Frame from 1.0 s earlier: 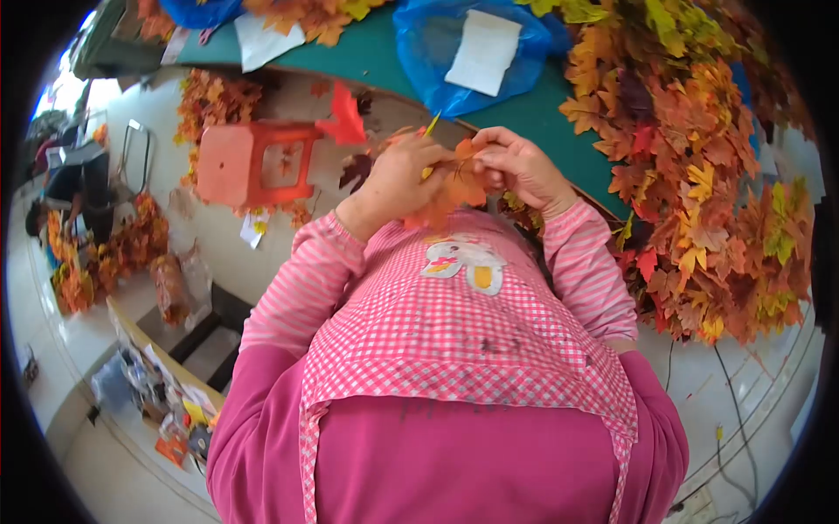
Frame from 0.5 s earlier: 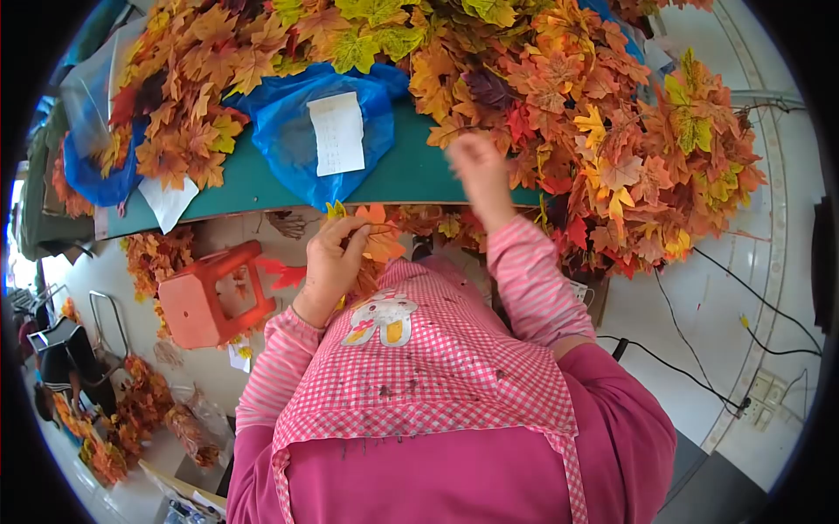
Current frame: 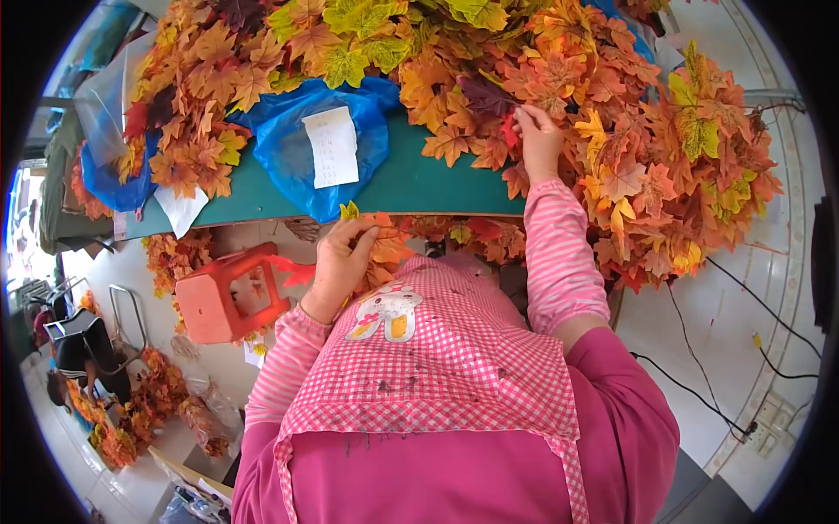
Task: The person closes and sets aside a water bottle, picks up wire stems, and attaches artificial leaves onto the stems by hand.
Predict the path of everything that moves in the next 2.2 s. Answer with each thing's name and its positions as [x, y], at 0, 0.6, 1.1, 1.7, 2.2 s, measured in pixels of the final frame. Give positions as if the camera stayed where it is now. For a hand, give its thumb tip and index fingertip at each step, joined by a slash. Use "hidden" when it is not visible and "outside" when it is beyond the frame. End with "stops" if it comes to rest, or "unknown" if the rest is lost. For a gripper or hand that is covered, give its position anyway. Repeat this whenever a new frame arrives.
wire stem with artificial autumn leaves: [375, 246] [383, 248] [381, 252] [374, 268] [369, 274]
dark purple artificial leaf: [489, 98] [448, 202] hidden hidden [403, 251]
left hand: [373, 233]/[372, 226] [375, 229]/[377, 224] [374, 236]/[376, 235] [369, 236]/[377, 242] [366, 270]/[371, 269]
right hand: [518, 110]/[517, 108] [429, 168]/[424, 167] [393, 223]/[388, 218] [381, 236]/[378, 229] [375, 220]/[381, 245]

